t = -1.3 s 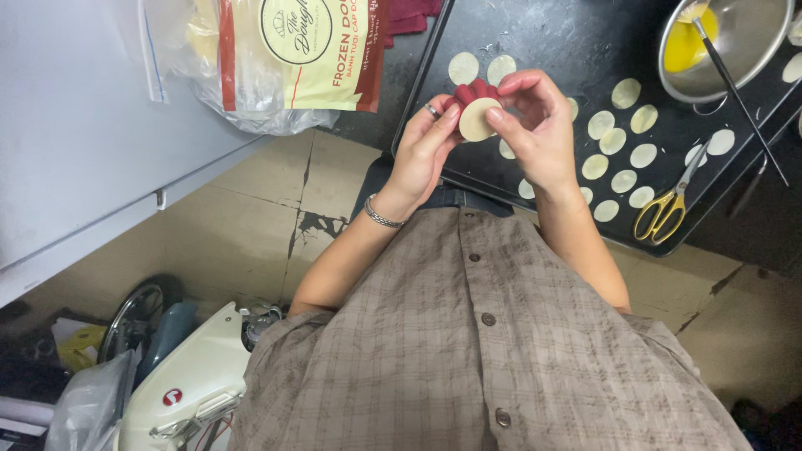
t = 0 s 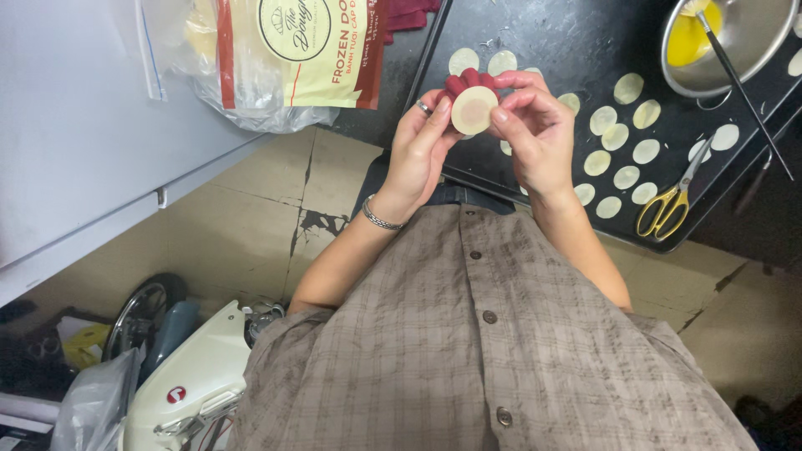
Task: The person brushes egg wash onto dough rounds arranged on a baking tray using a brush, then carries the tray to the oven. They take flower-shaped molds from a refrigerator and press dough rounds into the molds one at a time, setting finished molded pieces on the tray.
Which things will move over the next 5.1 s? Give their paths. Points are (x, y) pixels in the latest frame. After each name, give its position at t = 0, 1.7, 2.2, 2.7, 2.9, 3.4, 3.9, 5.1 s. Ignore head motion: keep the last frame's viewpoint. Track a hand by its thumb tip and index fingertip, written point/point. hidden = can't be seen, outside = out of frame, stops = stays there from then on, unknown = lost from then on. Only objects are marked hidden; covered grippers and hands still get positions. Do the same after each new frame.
stack of red fluted molds: (470, 88) (454, 95) (440, 96) (440, 94) (444, 91) (462, 98) (464, 110) (459, 174)
red fluted mold: hidden hidden hidden hidden (559, 28) (483, 121) (485, 119) (459, 180)
pale dough round: (474, 110) (457, 118) (442, 119) (441, 114) (446, 111) (463, 110) hidden hidden
left hand: (442, 101)/(460, 95) (426, 108)/(443, 101) (410, 111)/(424, 106) (410, 108)/(425, 103) (416, 104)/(432, 98) (433, 104)/(460, 101) (444, 110)/(473, 106) (457, 195)/(449, 171)

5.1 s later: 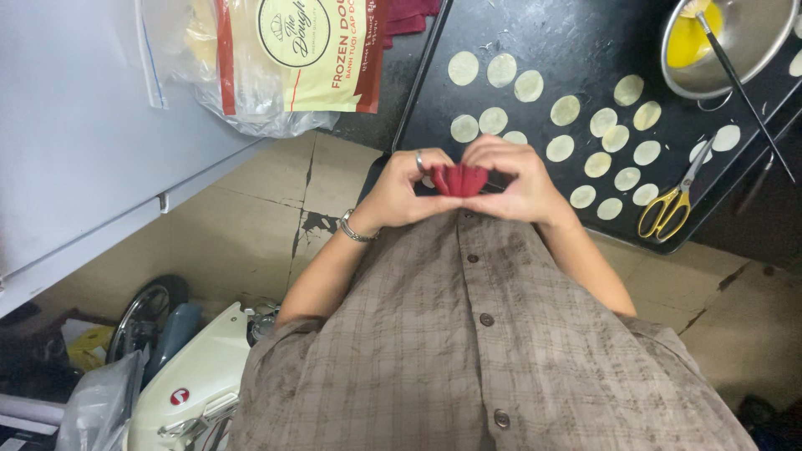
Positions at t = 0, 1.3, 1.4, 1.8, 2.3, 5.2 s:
stack of red fluted molds: (459, 177) (455, 90) (456, 91) (459, 92) (464, 102) (434, 94)
red fluted mold: (459, 183) (455, 89) (456, 89) (459, 91) (464, 101) (434, 93)
pale dough round: (464, 68) (456, 114) (459, 114) (463, 118) (470, 128) (440, 117)
left hand: (457, 198)/(449, 174) (425, 100)/(443, 97) (426, 100)/(444, 98) (433, 106)/(448, 106) (438, 113)/(454, 114) (406, 106)/(425, 103)
right hand: (467, 202)/(472, 172) (476, 110)/(482, 106) (481, 109)/(488, 107) (481, 113)/(493, 100) (470, 125)/(488, 96) unknown

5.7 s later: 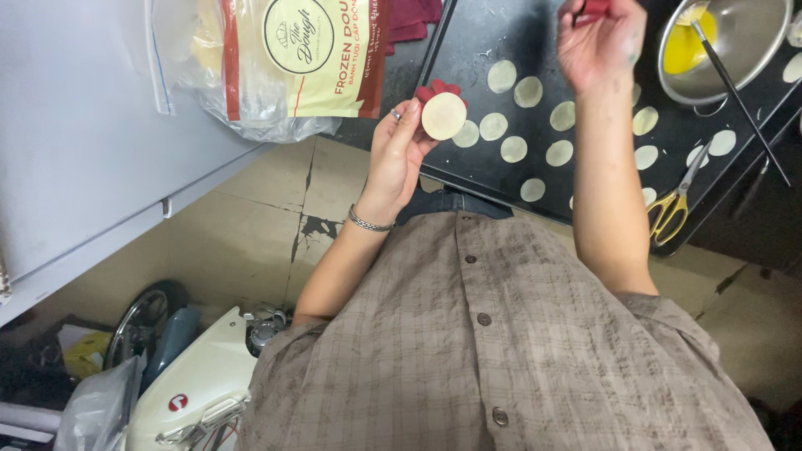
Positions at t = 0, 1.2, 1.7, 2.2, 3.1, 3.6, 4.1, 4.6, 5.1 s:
stack of red fluted molds: (437, 94) (440, 96) (431, 98) (428, 94) (457, 99) (458, 107) (474, 130) (493, 227) (449, 164)
red fluted mold: (437, 93) (440, 96) (431, 98) (428, 94) (457, 99) hidden hidden hidden hidden
red fluted mold: (594, 8) (543, 52) (550, 29) (557, 7) (482, 129) (474, 123) (477, 137) (493, 238) (450, 169)
pale dough round: (444, 115) (444, 120) (436, 120) (434, 118) (460, 115) hidden hidden hidden hidden
left hand: (411, 106)/(430, 104) (441, 129)/(435, 105) (433, 129)/(425, 107) (409, 119)/(417, 106) (427, 112)/(448, 100) (434, 117)/(456, 106) (476, 172)/(470, 131) (479, 252)/(478, 221) (453, 195)/(444, 171)
right hand: outside (534, 92)/(524, 90) unknown

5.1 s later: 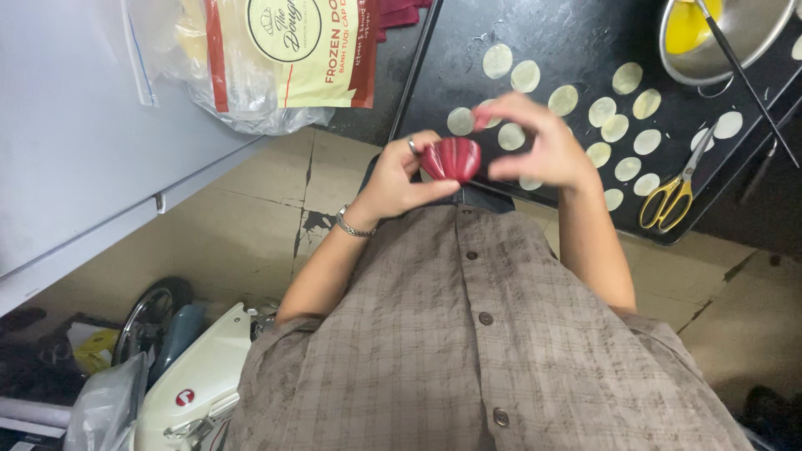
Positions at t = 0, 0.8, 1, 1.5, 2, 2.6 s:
stack of red fluted molds: (450, 155) (423, 90) (427, 83) (425, 90) (456, 82) (469, 86)
red fluted mold: (451, 160) (426, 89) (429, 82) (426, 89) (456, 82) (469, 86)
pale dough round: (497, 60) (497, 60) (497, 60) (495, 61) (457, 105) (469, 112)
left hand: (455, 186)/(446, 163) (410, 90)/(417, 89) (406, 80)/(418, 81) (405, 86)/(417, 88) (432, 87)/(445, 86) (442, 94)/(456, 96)
right hand: (486, 160)/(486, 118) (500, 91)/(502, 88) (517, 72)/(521, 63) (500, 64)/(506, 55) (476, 103)/(480, 98) (494, 100)/(501, 100)

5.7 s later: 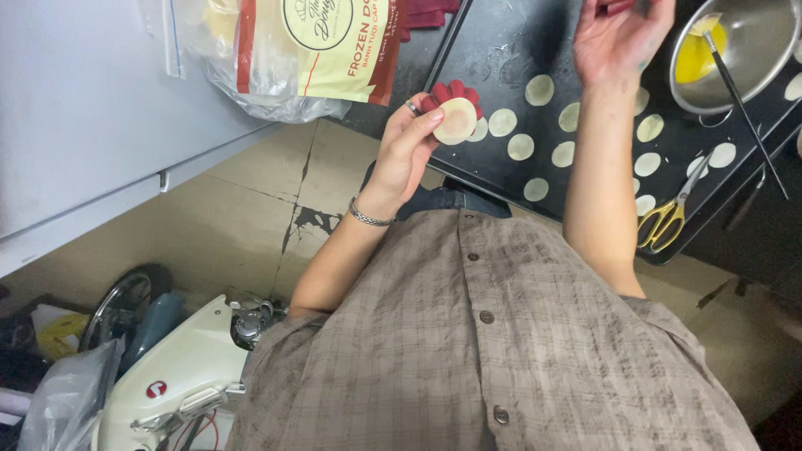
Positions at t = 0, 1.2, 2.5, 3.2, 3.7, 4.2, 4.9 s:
stack of red fluted molds: (451, 99) (450, 91) (469, 116) (488, 201) (437, 131) (417, 113) (464, 98)
red fluted mold: (618, 5) (520, 125) (480, 127) (488, 214) (438, 134) (417, 113) (464, 98)
pale dough round: (539, 90) (539, 90) (539, 90) (539, 90) (539, 90) (525, 87) (468, 118)
left hand: (434, 112)/(435, 113) (425, 98)/(439, 99) (462, 131)/(467, 120) (475, 233)/(478, 191) (441, 160)/(435, 125) (423, 131)/(414, 107) (432, 100)/(452, 103)
right hand: outside (552, 115)/(512, 108) (461, 145)/(497, 104) (493, 227)/(506, 198) (495, 116)/(506, 76) (530, 93)/(534, 85) (484, 116)/(489, 116)

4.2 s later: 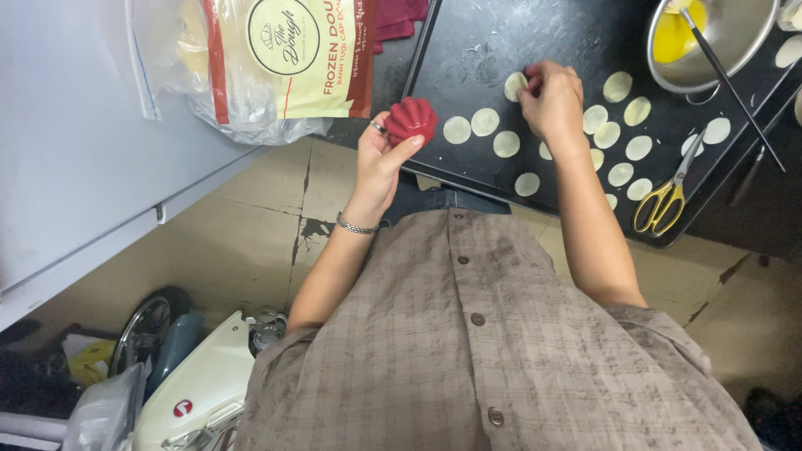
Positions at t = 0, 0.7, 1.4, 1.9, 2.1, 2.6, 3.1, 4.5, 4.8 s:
stack of red fluted molds: (411, 121) (456, 104) (461, 105) (464, 105) (464, 104) (464, 107) (447, 96) (419, 105) (420, 102)
red fluted mold: (411, 121) (456, 104) (461, 105) (464, 105) (464, 104) (464, 107) (447, 96) (419, 105) (420, 102)
pale dough round: (516, 86) (457, 128) (467, 126) (466, 130) (466, 129) (465, 130) (449, 119) (421, 127) (422, 122)
left hand: (419, 139)/(408, 116) (425, 108)/(444, 110) (430, 111)/(449, 108) (432, 111)/(453, 109) (432, 113)/(453, 110) (432, 110)/(451, 108) (415, 105)/(438, 98) (389, 117)/(412, 101) (389, 111)/(413, 96)
right hand: (524, 90)/(528, 82) (477, 120)/(481, 119) (459, 134)/(485, 100) (471, 131)/(495, 91) (467, 131)/(492, 89) (465, 138)/(484, 94) (471, 134)/(475, 127) unknown

